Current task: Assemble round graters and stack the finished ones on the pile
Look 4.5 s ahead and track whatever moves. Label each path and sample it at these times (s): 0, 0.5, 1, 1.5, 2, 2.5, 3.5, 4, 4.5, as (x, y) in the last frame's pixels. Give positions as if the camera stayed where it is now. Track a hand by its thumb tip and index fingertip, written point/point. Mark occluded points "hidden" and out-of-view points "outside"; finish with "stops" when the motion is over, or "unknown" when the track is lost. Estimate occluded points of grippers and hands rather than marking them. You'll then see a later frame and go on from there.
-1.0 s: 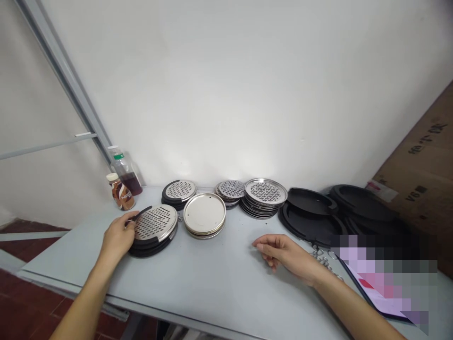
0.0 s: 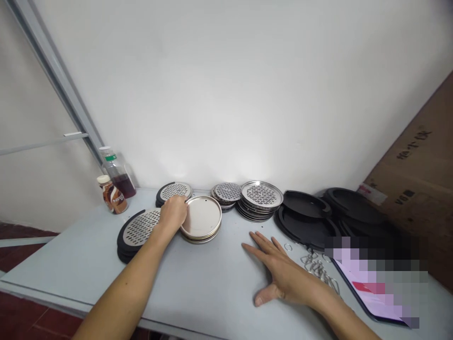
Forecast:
plain round silver tray: (201, 216) (200, 212) (245, 265) (253, 265) (247, 264) stops
left hand: (186, 202)/(188, 203) (188, 196)/(190, 194) (226, 231)/(236, 227) (228, 246)/(235, 239) (243, 285)/(249, 238) (244, 308)/(252, 250) (244, 255)/(247, 229) (240, 204)/(234, 184) (233, 202)/(231, 184)
right hand: (258, 304)/(245, 244) (260, 302)/(246, 244) (272, 237)/(260, 225) (264, 275)/(254, 234) (274, 310)/(252, 235) (270, 305)/(253, 235) (270, 306)/(253, 246) stops

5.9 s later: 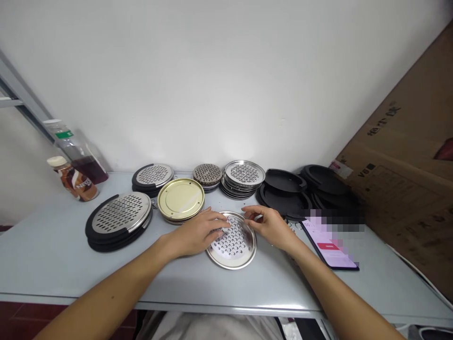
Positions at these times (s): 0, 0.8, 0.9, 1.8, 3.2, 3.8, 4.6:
plain round silver tray: (231, 242) (232, 242) (232, 242) (232, 244) (229, 246) (228, 246) (231, 268)
small spiked metal disc: (229, 239) (231, 242) (231, 242) (230, 245) (228, 248) (226, 248) hidden
perforated round silver lid: (244, 173) (244, 173) (244, 173) (244, 173) (243, 172) (244, 169) (231, 234)
left hand: (223, 234)/(234, 229) (224, 282)/(238, 236) (224, 282)/(238, 236) (222, 285)/(238, 232) (220, 290)/(236, 233) (220, 288)/(236, 231) (215, 244)/(210, 213)
right hand: (246, 220)/(241, 211) (247, 221)/(240, 212) (247, 221)/(240, 213) (248, 223)/(239, 214) (260, 187)/(252, 185) (267, 176)/(259, 174) (261, 242)/(257, 216)

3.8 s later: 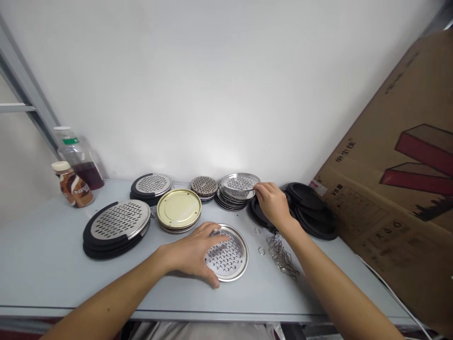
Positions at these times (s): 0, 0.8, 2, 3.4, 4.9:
plain round silver tray: (224, 253) (226, 274) hidden hidden hidden
perforated round silver lid: (239, 183) (227, 242) (223, 249) stops
left hand: (216, 292)/(231, 239) (214, 250)/(208, 222) (212, 274)/(217, 234) (214, 278)/(222, 240) (212, 281)/(223, 244)
right hand: (259, 190)/(252, 189) (253, 249)/(250, 226) (238, 280)/(242, 237) (237, 277)/(235, 243) (287, 195)/(292, 199)

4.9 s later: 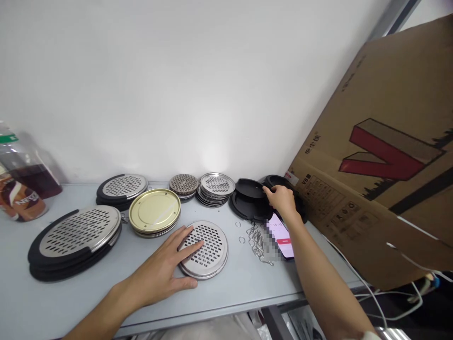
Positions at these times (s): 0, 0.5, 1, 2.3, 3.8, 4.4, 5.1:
black round plastic holder: (251, 189) (250, 186) (278, 181) (228, 243) (221, 248) (224, 247) (223, 254)
left hand: (192, 281)/(202, 242) (194, 283)/(203, 244) (193, 277)/(202, 243) (193, 278)/(200, 241) (202, 271)/(206, 239) (205, 275)/(208, 238) (203, 281)/(205, 231)
right hand: (264, 187)/(268, 190) (262, 184)/(263, 190) (293, 186)/(296, 183) (244, 262)/(228, 216) (227, 275)/(214, 227) (226, 274)/(215, 226) (223, 282)/(211, 222)

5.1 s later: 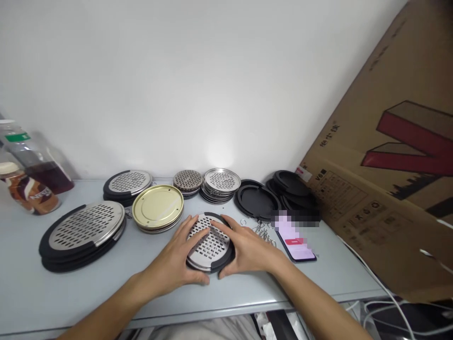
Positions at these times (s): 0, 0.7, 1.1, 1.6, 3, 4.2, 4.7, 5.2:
perforated round silver lid: (209, 241) (206, 235) (202, 225) hidden hidden hidden hidden hidden
black round plastic holder: (225, 255) (217, 246) (203, 245) (207, 249) hidden (210, 251) stops
left hand: (205, 280)/(208, 230) (185, 244)/(195, 224) (187, 234)/(183, 218) (208, 218)/(209, 212) unknown
right hand: (225, 283)/(214, 220) (227, 267)/(216, 227) (230, 277)/(221, 258) (230, 285)/(217, 215) (262, 227)/(257, 228) (251, 236)/(239, 231) (256, 232)/(248, 228) (254, 235)/(243, 231)

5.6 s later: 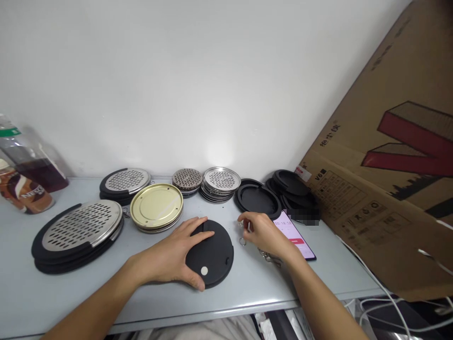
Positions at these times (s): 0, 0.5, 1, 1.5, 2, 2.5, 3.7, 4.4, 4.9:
small metal clip hook: (241, 223) (247, 208) (247, 205) (213, 212) (210, 225) (211, 222) (208, 228) stops
small metal ring: (242, 242) (242, 242) (243, 245) (198, 213) (202, 224) (202, 222) (204, 226) (201, 227) (203, 223)
left hand: (201, 292)/(214, 233) (242, 242)/(243, 232) (244, 248)/(245, 243) (201, 213)/(200, 211) (203, 229)/(207, 219) (201, 222)/(208, 218) (205, 226)/(211, 222) (201, 224)/(209, 222) (206, 227)/(211, 218)
right hand: (250, 231)/(239, 223) (249, 207)/(247, 208) (251, 203)/(249, 201) (214, 213)/(214, 218) (210, 225)/(212, 226) (214, 224)/(214, 223) (210, 232)/(210, 231) (210, 229)/(212, 229) (211, 229)/(213, 228)

